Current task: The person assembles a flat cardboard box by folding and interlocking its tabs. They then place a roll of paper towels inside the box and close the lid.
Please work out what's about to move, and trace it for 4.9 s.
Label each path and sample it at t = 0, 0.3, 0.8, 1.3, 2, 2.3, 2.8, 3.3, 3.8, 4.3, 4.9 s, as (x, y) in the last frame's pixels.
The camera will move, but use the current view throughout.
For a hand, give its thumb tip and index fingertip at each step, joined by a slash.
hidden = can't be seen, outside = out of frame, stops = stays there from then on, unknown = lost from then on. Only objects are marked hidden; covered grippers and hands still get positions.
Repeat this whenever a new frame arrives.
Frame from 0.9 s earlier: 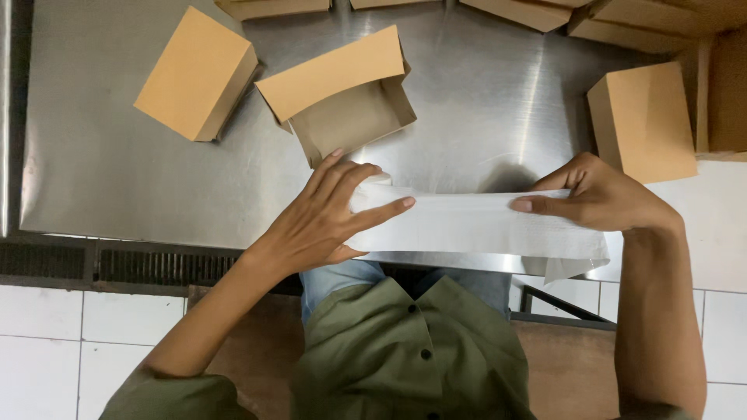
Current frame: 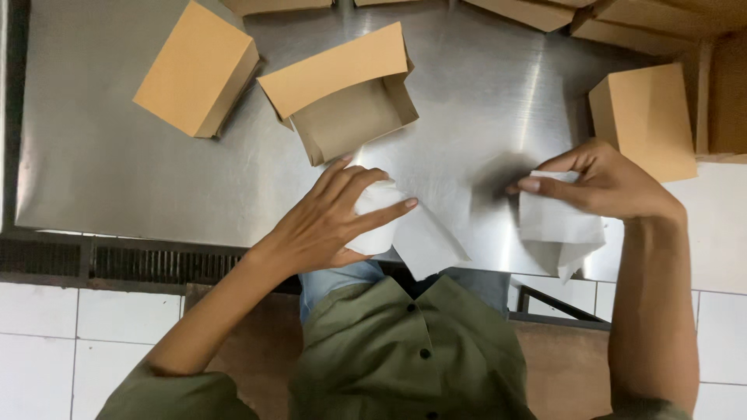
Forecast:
white paper roll: (372, 216) (393, 197) (388, 188) stops
white paper towel sheet: (560, 219) (528, 195) (560, 116) (487, 214) (463, 254) (467, 216) (482, 211) (478, 222) (456, 117) (328, 143) (343, 121)
open brown cardboard box: (340, 96) (340, 96) (340, 96) (340, 96) (340, 96) (340, 96) (340, 96) (340, 96) (340, 96) (337, 68) (316, 71)
left hand: (380, 251)/(414, 201) (399, 230)/(427, 169) (476, 257)/(425, 216) (420, 166)/(457, 132) (451, 214)/(471, 250) (434, 231)/(452, 225) (419, 210)/(467, 202) (435, 245)/(468, 208) (304, 148)/(196, 58) (262, 80)/(277, 82) (216, 47)/(274, 55)
right hand: (525, 188)/(512, 190) (524, 161)/(505, 151) (604, 80)/(606, 105) (483, 278)/(468, 271) (442, 300)/(418, 291) (482, 278)/(465, 268) (508, 199)/(514, 212) (491, 208)/(487, 212) (459, 121)/(473, 120) (346, 129)/(348, 137) (363, 102)/(375, 109)

